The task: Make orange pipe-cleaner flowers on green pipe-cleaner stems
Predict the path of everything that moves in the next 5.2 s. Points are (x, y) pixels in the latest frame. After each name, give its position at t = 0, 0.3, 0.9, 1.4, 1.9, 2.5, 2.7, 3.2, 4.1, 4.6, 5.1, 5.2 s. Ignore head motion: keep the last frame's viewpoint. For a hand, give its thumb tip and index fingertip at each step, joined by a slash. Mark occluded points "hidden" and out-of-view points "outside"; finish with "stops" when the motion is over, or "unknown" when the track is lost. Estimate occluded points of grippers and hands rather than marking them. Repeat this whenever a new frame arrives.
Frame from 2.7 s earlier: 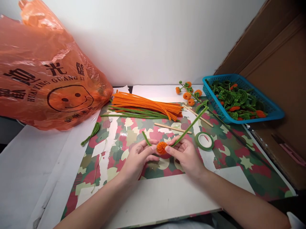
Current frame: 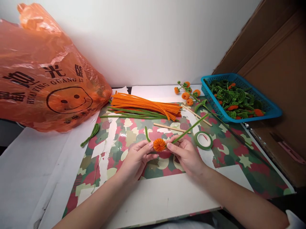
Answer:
orange pipe-cleaner flower with green stem: (160, 145) (159, 150) (160, 148) (157, 154) (157, 156) (157, 156) (158, 156) (159, 159) (158, 149) (159, 150) (162, 151) (162, 152)
left hand: (155, 142)/(156, 146) (155, 146)/(153, 153) (155, 144)/(156, 145) (160, 152)/(167, 155) (159, 153)/(159, 161) (156, 147)/(155, 159) (157, 147)/(155, 159) (157, 148)/(155, 158) (157, 147)/(157, 159) (159, 153)/(162, 152) (161, 152)/(163, 154) (161, 153)/(163, 155)
right hand: (167, 143)/(171, 142) (167, 148)/(169, 146) (170, 150)/(171, 154) (164, 158)/(162, 163) (160, 159)/(162, 151) (163, 155)/(160, 152) (163, 155)/(160, 157) (160, 159)/(156, 156) (163, 153)/(162, 159) (165, 151)/(163, 161) (165, 153)/(165, 160) (165, 154)/(168, 161)

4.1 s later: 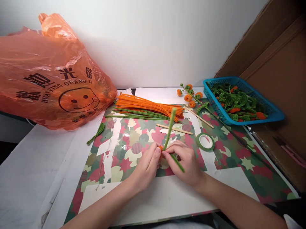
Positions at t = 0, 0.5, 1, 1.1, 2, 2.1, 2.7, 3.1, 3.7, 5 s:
orange pipe-cleaner flower with green stem: (161, 149) (162, 149) (165, 150) (165, 152) (166, 152) (166, 152) (165, 152) (164, 149) (167, 147) (166, 151)
left hand: (160, 146)/(159, 159) (162, 152)/(165, 152) (164, 151)/(166, 154) (164, 152)/(166, 155) (165, 154)/(165, 150) (163, 146)/(161, 150) (166, 150)/(169, 151) (165, 149)/(166, 144) (162, 156)/(170, 150) (166, 150)/(166, 148)
right hand: (166, 152)/(165, 159) (168, 151)/(166, 160) (168, 153)/(168, 160) (168, 153)/(170, 161) (168, 146)/(174, 158) (169, 148)/(176, 160) (167, 154)/(172, 163) (168, 150)/(171, 161) (168, 145)/(171, 158) (165, 147)/(169, 150)

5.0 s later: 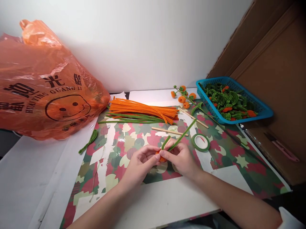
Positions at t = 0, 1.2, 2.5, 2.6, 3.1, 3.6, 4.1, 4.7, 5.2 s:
orange pipe-cleaner flower with green stem: (162, 155) (157, 157) (156, 149) (156, 149) (158, 152) (155, 149) (155, 149) (156, 151) (158, 155)
left hand: (162, 154)/(162, 152) (159, 150)/(159, 156) (155, 149)/(151, 158) (154, 150)/(150, 158) (155, 158)/(154, 169) (157, 149)/(151, 155) (154, 156)/(152, 164) (154, 147)/(152, 149) (160, 156)/(161, 150)
right hand: (160, 151)/(164, 154) (159, 155)/(161, 152) (161, 153)/(160, 151) (160, 153)/(160, 151) (161, 156)/(166, 156) (163, 151)/(158, 152) (161, 151)/(161, 156) (168, 140)/(164, 139) (162, 146)/(162, 149)

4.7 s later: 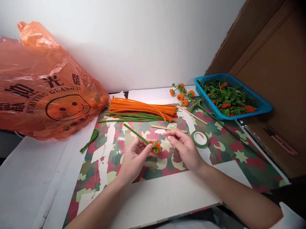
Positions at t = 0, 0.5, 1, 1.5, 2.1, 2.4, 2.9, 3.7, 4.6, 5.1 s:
orange pipe-cleaner flower with green stem: (155, 148) (157, 151) (155, 153) (157, 155) (157, 153) (156, 152) (158, 150) (155, 147) stops
left hand: (153, 144)/(152, 146) (159, 152)/(159, 146) (154, 147)/(155, 149) (157, 150)/(158, 151) (158, 151)/(159, 153) (156, 150)/(157, 153) (156, 152)/(160, 151) (152, 148)/(155, 149) (155, 147)/(154, 151) (152, 152)/(153, 155)
right hand: (166, 137)/(163, 136) (160, 143)/(161, 146) (162, 151)/(157, 154) (161, 154)/(158, 154) (162, 155)/(158, 158) (160, 153)/(159, 156) (162, 152)/(163, 156) (160, 151)/(158, 149) (165, 151)/(159, 153) (157, 152)/(158, 157)

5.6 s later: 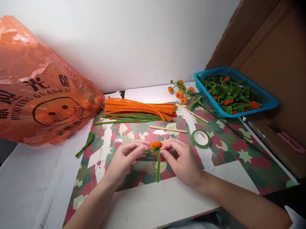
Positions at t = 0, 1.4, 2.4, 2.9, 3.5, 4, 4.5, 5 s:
left hand: (145, 145)/(150, 151) (152, 149)/(150, 156) (151, 157)/(153, 161) (152, 149)/(151, 155) (159, 154)/(155, 160) (155, 151)/(155, 156) (156, 152)/(158, 152) (153, 149)/(152, 156)
right hand: (163, 150)/(162, 155) (162, 149)/(161, 147) (156, 150)/(161, 157) (164, 140)/(162, 148) (161, 150)/(170, 159) (156, 158)/(154, 159) (155, 159)/(154, 159) (158, 157)/(153, 159)

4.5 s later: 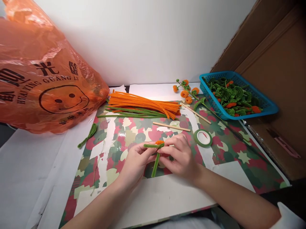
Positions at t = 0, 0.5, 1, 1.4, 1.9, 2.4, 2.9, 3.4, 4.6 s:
left hand: (161, 147)/(162, 147) (158, 143)/(157, 150) (158, 144)/(157, 149) (160, 148)/(159, 152) (160, 148)/(157, 157) (162, 155)/(158, 156) (162, 151)/(156, 160) (160, 149)/(157, 159) (158, 147)/(147, 154)
right hand: (160, 154)/(159, 153) (162, 152)/(158, 153) (160, 150)/(159, 151) (160, 149)/(160, 153) (161, 153)/(168, 158) (158, 157)/(160, 160) (162, 154)/(167, 159) (161, 151)/(166, 156) (169, 152)/(164, 156)

